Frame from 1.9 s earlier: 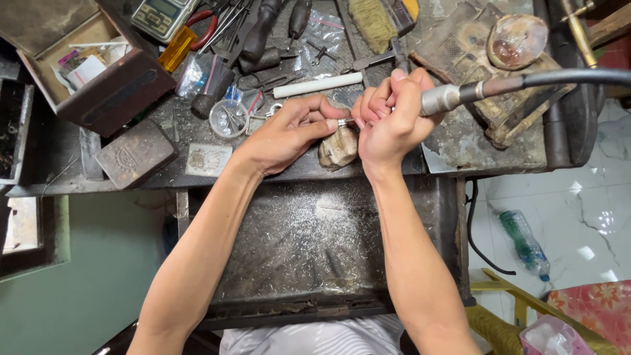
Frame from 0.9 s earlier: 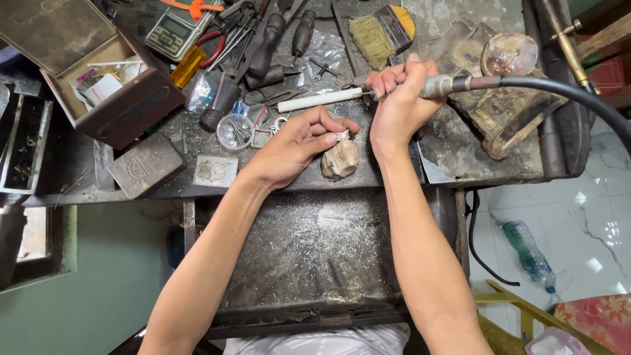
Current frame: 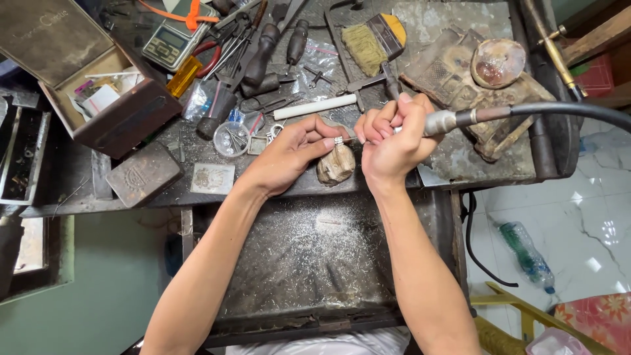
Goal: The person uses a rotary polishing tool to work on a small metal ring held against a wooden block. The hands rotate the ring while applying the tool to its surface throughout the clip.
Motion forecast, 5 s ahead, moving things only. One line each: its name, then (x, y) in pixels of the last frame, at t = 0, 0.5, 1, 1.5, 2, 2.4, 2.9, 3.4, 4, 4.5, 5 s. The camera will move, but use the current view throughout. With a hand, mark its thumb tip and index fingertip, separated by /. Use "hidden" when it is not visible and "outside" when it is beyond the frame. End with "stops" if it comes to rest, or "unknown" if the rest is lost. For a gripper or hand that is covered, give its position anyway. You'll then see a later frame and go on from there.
silver rotary tool handpiece with black flexible shaft: (436, 122) (429, 124) (426, 122) (424, 119) (426, 121) (431, 126) (433, 91) (447, 111) (436, 127) (429, 127) (428, 126)
right hand: (402, 94)/(400, 124) (394, 96)/(395, 125) (391, 97)/(392, 126) (386, 95)/(389, 124) (388, 98)/(391, 126) (396, 99)/(396, 126) (407, 60)/(399, 86) (414, 85)/(409, 112) (400, 100)/(400, 128) (389, 102)/(392, 130) (387, 101)/(390, 129)

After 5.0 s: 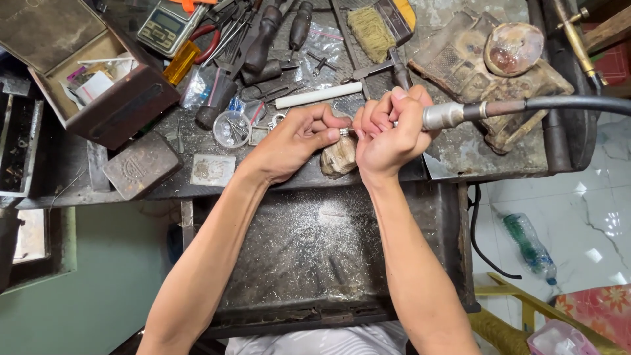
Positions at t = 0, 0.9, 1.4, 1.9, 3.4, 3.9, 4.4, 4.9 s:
silver rotary tool handpiece with black flexible shaft: (439, 116) (445, 123) (445, 128) (438, 128) (438, 121) (438, 117) (437, 118) (468, 129)
right hand: (395, 90)/(398, 120) (402, 95)/(404, 125) (403, 99)/(404, 127) (393, 101)/(398, 128) (393, 95)/(398, 123) (392, 93)/(398, 122) (391, 93)/(397, 122) (424, 100)/(425, 128)

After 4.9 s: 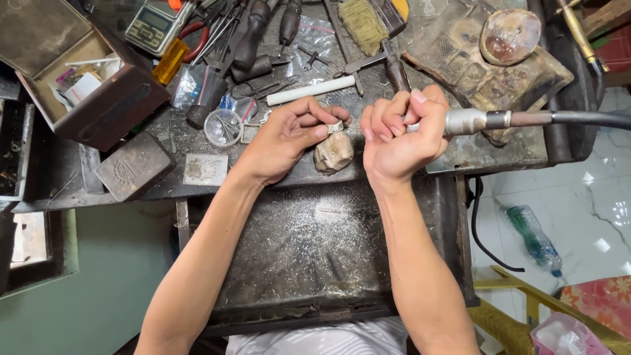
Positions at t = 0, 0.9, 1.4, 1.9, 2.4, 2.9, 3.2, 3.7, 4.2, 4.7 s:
silver rotary tool handpiece with black flexible shaft: (459, 121) (455, 116) (451, 119) (430, 125) (451, 121) (431, 93) (423, 91) (451, 114) (437, 120) (452, 117)
small silver ring: (335, 127) (332, 122) (317, 126) (318, 129) (318, 122) (309, 127) (309, 127) (332, 131) stops
left hand: (330, 131)/(335, 122) (332, 135)/(332, 106) (315, 129)/(326, 115) (349, 129)/(348, 121) (315, 100)/(322, 127) (328, 142)/(320, 118) (315, 130)/(318, 111) (330, 134)/(336, 119) (330, 135)/(333, 130) (328, 133)/(330, 130)
right hand: (414, 93)/(416, 122) (420, 85)/(417, 111) (420, 87)/(412, 112) (397, 97)/(395, 124) (420, 93)/(412, 119) (406, 62)/(395, 84) (398, 58)/(386, 77) (439, 75)/(416, 106) (423, 76)/(396, 112) (458, 83)/(414, 112)

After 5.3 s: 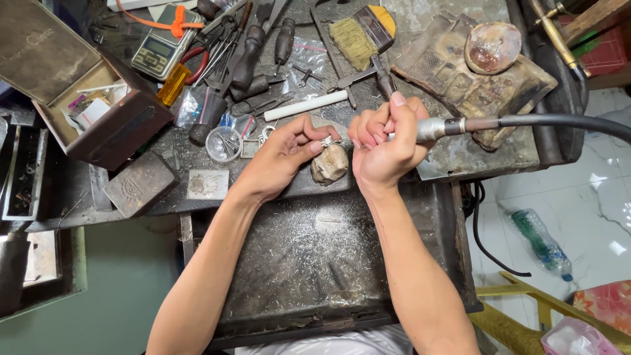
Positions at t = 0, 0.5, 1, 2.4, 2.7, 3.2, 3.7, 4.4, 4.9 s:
silver rotary tool handpiece with black flexible shaft: (429, 129) (428, 131) (427, 133) (419, 128) (418, 128) (417, 129) (417, 129) (418, 133) (420, 95)
right hand: (393, 95)/(391, 131) (392, 98)/(392, 132) (392, 99)/(391, 133) (380, 99)/(384, 131) (379, 99)/(384, 130) (378, 100)/(382, 131) (378, 99)/(382, 131) (381, 101)/(382, 132) (390, 67)/(392, 90)

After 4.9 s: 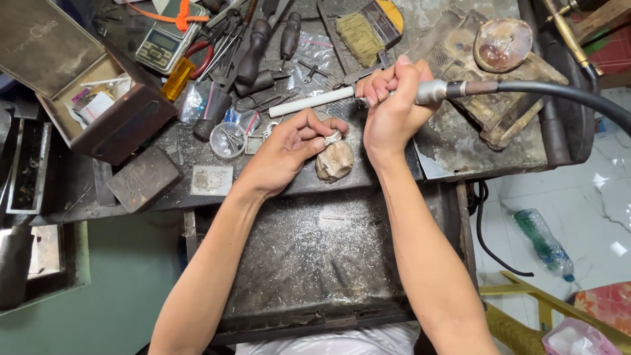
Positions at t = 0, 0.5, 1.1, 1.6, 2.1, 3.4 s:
silver rotary tool handpiece with black flexible shaft: (428, 92) (420, 87) (440, 109) (439, 124) (434, 113) (429, 88)
right hand: (398, 63)/(399, 87) (398, 55)/(395, 83) (411, 79)/(404, 111) (404, 92)/(402, 123) (398, 87)/(398, 117) (401, 57)/(398, 84)

